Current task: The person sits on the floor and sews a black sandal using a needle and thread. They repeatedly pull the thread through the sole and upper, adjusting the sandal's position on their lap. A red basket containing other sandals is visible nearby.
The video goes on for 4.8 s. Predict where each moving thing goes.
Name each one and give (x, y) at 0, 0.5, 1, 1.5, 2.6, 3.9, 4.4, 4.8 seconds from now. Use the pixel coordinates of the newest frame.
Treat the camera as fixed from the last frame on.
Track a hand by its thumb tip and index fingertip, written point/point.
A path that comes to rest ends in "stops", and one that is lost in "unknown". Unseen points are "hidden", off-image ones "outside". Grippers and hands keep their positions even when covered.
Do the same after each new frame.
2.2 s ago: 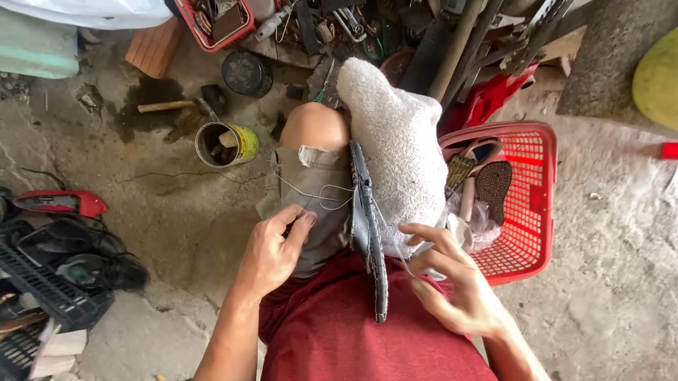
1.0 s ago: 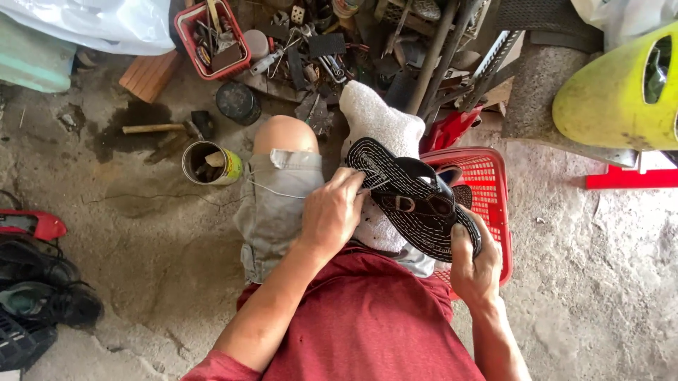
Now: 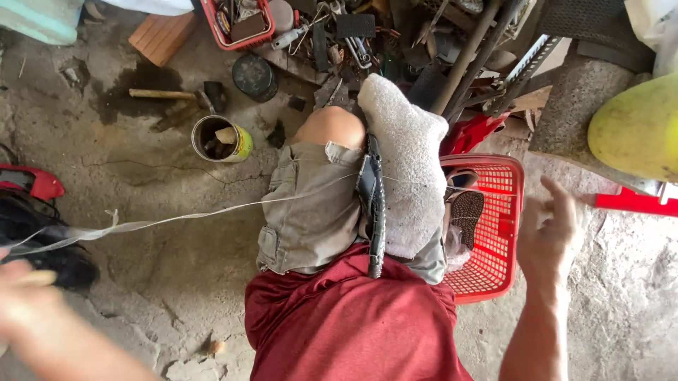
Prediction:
black sandal with white stitching: (374, 206) (382, 204) (377, 207) (414, 201) (452, 195) (416, 212) (373, 238) (374, 232)
stitching awl with wooden handle: (361, 187) (347, 183) (352, 198) (376, 191) (411, 188) hidden hidden hidden
white sewing thread: (212, 213) (289, 176) (300, 195) (296, 199) (296, 199) hidden (387, 225) (364, 251)
right hand: (525, 197)/(528, 182) (404, 188)/(398, 185) (380, 310)/(401, 187) (424, 285)/(431, 235) (471, 205)/(470, 202) (422, 247)/(440, 212) (470, 209)/(479, 199) (424, 235)/(415, 236)

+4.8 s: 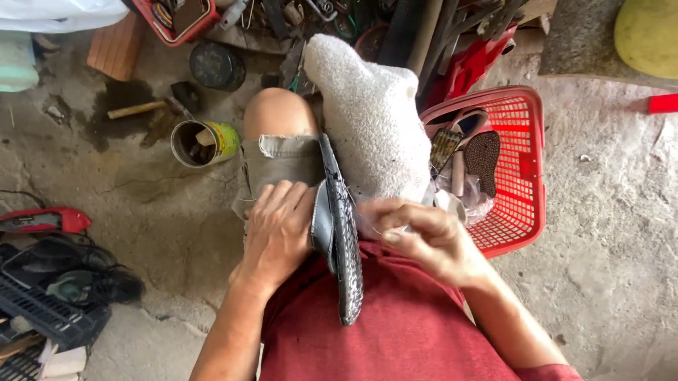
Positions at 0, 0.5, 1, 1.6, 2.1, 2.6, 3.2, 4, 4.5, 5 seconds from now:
black sandal with white stitching: (338, 228) (346, 216) (352, 214) (345, 216) (360, 207) (382, 197) (398, 191) (404, 200) (379, 179) (355, 191)
stitching awl with wooden handle: hidden hidden hidden hidden (327, 204) (340, 190) (353, 177) (353, 175) (131, 301) (208, 255)
white sewing thread: (371, 222) (357, 190) (293, 202) (312, 189) (296, 186) (281, 188) (275, 187) (272, 190) (243, 194) (231, 192)
left hand: (318, 203)/(316, 215) (318, 197)/(322, 199) (308, 214)/(271, 227) (299, 208)/(304, 200) (325, 210)/(319, 218) (332, 191)/(325, 197) (345, 185)/(343, 192) (356, 193)/(346, 191) (61, 281)/(71, 303) (66, 251)/(33, 246)
right hand: (378, 232)/(370, 234) (372, 200)/(355, 178) (378, 195)/(369, 156) (421, 285)/(413, 292) (386, 274)/(402, 222) (431, 246)/(430, 198) (450, 235)/(447, 190) (449, 253)/(447, 217) (408, 219)/(397, 176) (490, 149)/(494, 131)

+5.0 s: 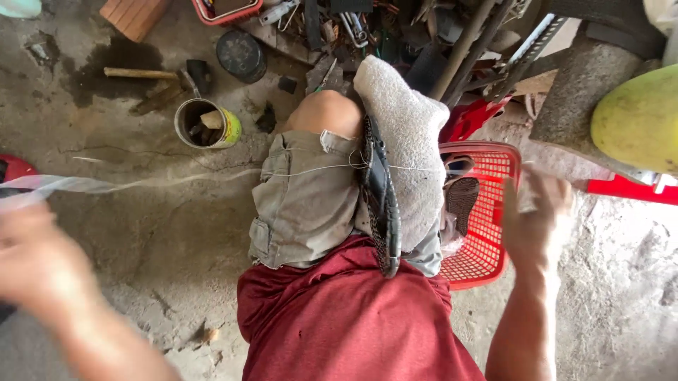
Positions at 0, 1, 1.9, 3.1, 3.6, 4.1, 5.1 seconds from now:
black sandal with white stitching: (379, 196) (386, 196) (413, 192) (425, 194) (436, 190) (444, 190) (394, 217)
stitching awl with wooden handle: (251, 222) (364, 182) (385, 176) (415, 193) (415, 193) (419, 191) hidden
white sewing thread: (244, 174) (309, 168) stops
left hand: (70, 189)/(41, 173) (372, 189)/(372, 188) (388, 182)/(394, 182) (394, 223)/(403, 200) (393, 222)/(407, 203) (400, 218)/(415, 202) (362, 205)/(374, 207)
right hand: (511, 181)/(519, 167) (406, 309)/(414, 194) (411, 236)/(428, 198) (453, 213)/(473, 193) (450, 211)/(455, 217) (460, 202)/(470, 207) (403, 247)/(427, 210)

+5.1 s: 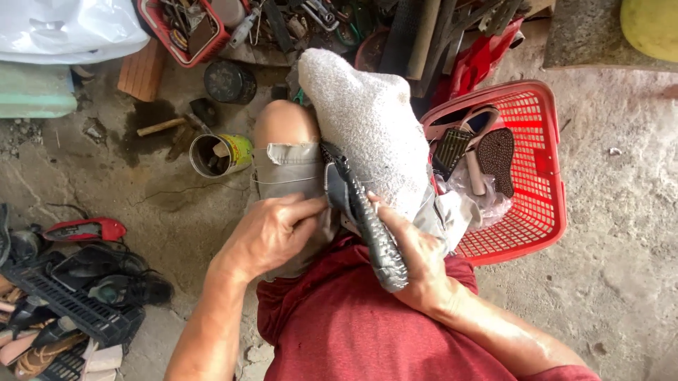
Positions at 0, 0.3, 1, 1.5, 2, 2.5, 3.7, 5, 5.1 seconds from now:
black sandal with white stitching: (362, 215) (352, 212) (305, 205) (315, 209) (306, 206) (311, 210) (336, 204) (379, 186) (379, 186)
white sewing thread: (286, 181) (286, 181) (286, 181) (343, 186) (335, 174) (340, 182) (358, 205) (253, 194) (253, 194)
left hand: (313, 215)/(330, 213) (318, 205)/(320, 214) (299, 191)/(288, 202) (307, 186)/(302, 198) (303, 183)/(294, 199) (302, 188)/(305, 188) (329, 220)/(311, 217) (330, 187)/(330, 185) (327, 188)/(327, 181)
right hand: (367, 248)/(379, 206) (357, 249)/(371, 204) (376, 183)/(374, 161) (359, 194)/(349, 192) (354, 177)/(336, 169) (355, 195)/(342, 164) (374, 306)/(376, 244) (392, 204)/(395, 184) (393, 204)/(396, 186)

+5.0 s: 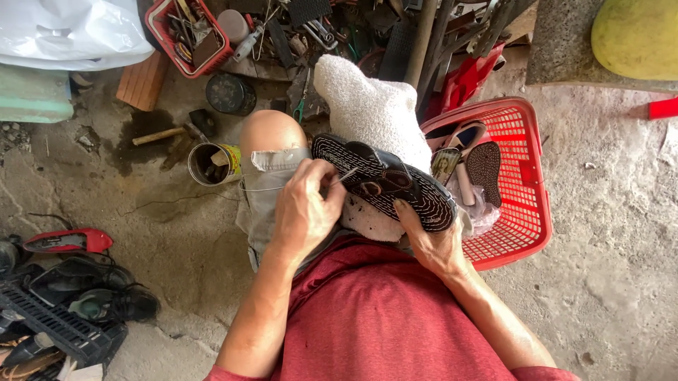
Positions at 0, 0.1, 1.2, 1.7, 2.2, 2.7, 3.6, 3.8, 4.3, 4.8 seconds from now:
black sandal with white stitching: (385, 182) (384, 182) (364, 193) (384, 187) (373, 184) (340, 207) (345, 202) (351, 201) (362, 194) (359, 197)
stitching awl with wooden handle: (342, 178) (340, 178) hidden (354, 193) (271, 216) (294, 212) (324, 208) (330, 206) (341, 203) (342, 204)
white sewing thread: (263, 189) (263, 189) (265, 188) (274, 189) (304, 197) (292, 199) (271, 201) (276, 200) (279, 200) (460, 210)
left hand: (336, 185)/(336, 182) (333, 185)/(334, 178) (336, 191)/(327, 195) (339, 196)/(344, 192) (258, 227)/(273, 223) unknown
right hand: (398, 197)/(401, 179) (399, 197)/(401, 181) (383, 222)/(384, 194) (400, 205)/(403, 192) (385, 207)/(391, 184) (368, 244)/(374, 198) (341, 300)/(358, 196) (360, 296)/(369, 196) (390, 278)/(400, 211) (556, 213)/(560, 216)

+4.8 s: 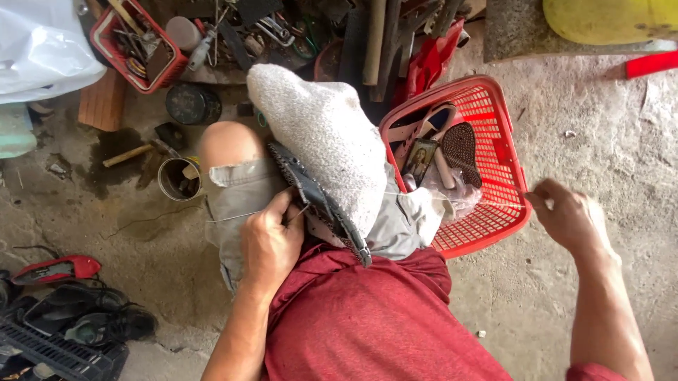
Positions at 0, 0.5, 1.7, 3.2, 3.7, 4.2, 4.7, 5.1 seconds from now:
black sandal with white stitching: (318, 201) (319, 201) (312, 205) (312, 204) (313, 199) (311, 202) (294, 219) (305, 210)
stitching awl with wooden handle: (299, 212) hidden hidden (292, 214) (292, 215) (287, 214) stops
white sewing thread: (434, 197) (392, 195) (355, 191) (355, 191) (355, 191) (355, 191) (310, 208) (221, 219)
black smartphone: (418, 162) (418, 162) (435, 156) (446, 169) stops
left hand: (287, 208)/(295, 196) (288, 208)/(301, 206) (280, 205)/(290, 195) (283, 206)/(295, 198) (288, 203)/(297, 192) (288, 208)/(296, 205) (271, 219)/(277, 213) (283, 216)/(294, 206)
right hand: (526, 192)/(531, 194) (519, 177)/(515, 194) (432, 162)/(451, 132) (479, 164)/(475, 160) (414, 207)/(413, 199) (413, 178)/(411, 166) (312, 228)/(317, 228) (315, 285)/(322, 208)

